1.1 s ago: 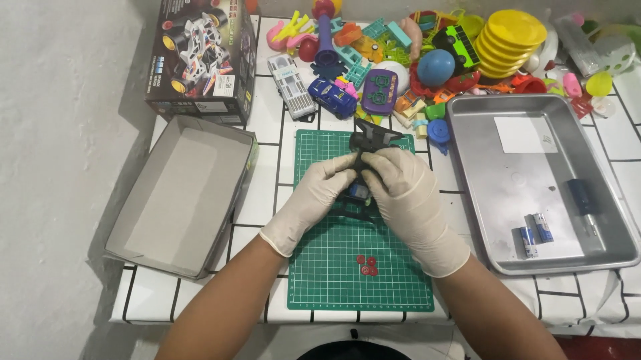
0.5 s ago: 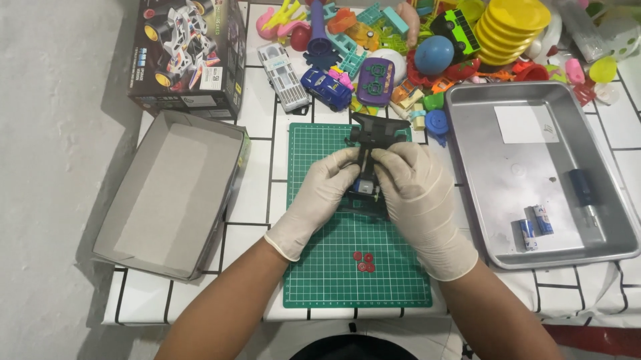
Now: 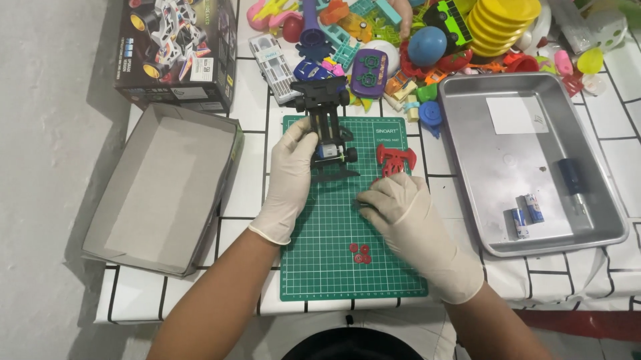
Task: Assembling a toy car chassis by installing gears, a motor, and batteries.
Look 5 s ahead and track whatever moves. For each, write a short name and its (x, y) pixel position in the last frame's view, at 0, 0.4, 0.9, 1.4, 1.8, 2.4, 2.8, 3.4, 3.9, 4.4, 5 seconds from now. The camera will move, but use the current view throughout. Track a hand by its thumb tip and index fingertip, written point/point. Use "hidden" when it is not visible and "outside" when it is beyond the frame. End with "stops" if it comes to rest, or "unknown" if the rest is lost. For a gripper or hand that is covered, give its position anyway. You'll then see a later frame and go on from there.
black toy car chassis: (327, 130) (329, 130) (330, 131) (338, 134) (336, 136) (343, 141) (345, 134) (349, 132) (349, 134) (351, 141) (343, 137)
blue and white AA battery: (520, 223) (515, 221) (510, 218) (374, 132) (329, 128) (334, 126) (336, 124) (338, 122) (338, 124) (340, 132) (330, 125)
left hand: (323, 137)/(329, 118) (320, 135)/(325, 120) (319, 136)/(324, 121) (330, 139)/(333, 124) (331, 139)/(336, 124) (338, 140)/(342, 130) (337, 139)/(341, 126) (339, 140)/(345, 118) (337, 139)/(346, 119) (349, 141)/(352, 129) (337, 139)/(341, 126)
right hand: (361, 210)/(361, 199) (476, 196)/(468, 190) (513, 220)/(517, 217) (377, 140)/(380, 130) (347, 147)/(341, 128) (349, 148)/(349, 136) (350, 145)/(358, 126) (352, 147)/(358, 142) (352, 147)/(355, 145) (352, 156)/(355, 152) (516, 200)/(525, 188)

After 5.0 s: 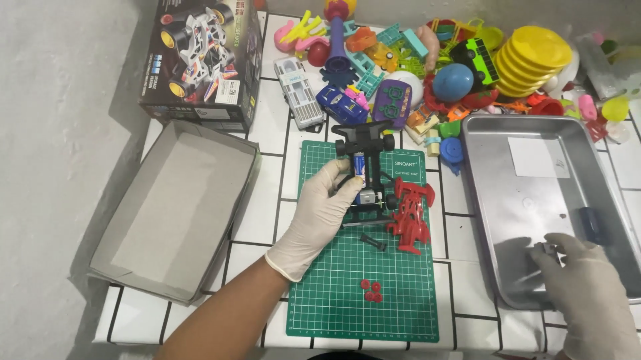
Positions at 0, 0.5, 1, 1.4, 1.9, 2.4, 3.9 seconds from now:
black toy car chassis: (367, 176) (368, 180) (374, 185) (378, 191) (381, 195) (384, 201) (389, 207)
blue and white AA battery: (359, 168) (360, 172) (368, 177) (372, 182) (372, 192) (376, 198) (381, 203)
blue and white AA battery: (550, 250) (497, 199) (386, 182) (382, 180) (384, 190) (386, 198) (391, 205)
left hand: (361, 178)/(365, 163) (364, 183)/(366, 166) (382, 188)/(380, 176) (385, 192)/(384, 178) (388, 205)/(385, 177) (393, 208)/(388, 187) (392, 213)/(395, 193)
right hand: (537, 250)/(545, 236) (495, 204)/(504, 180) (382, 181)/(397, 165) (381, 185)/(390, 168) (374, 196)/(392, 172) (388, 187)/(398, 169) (394, 191)/(401, 161)

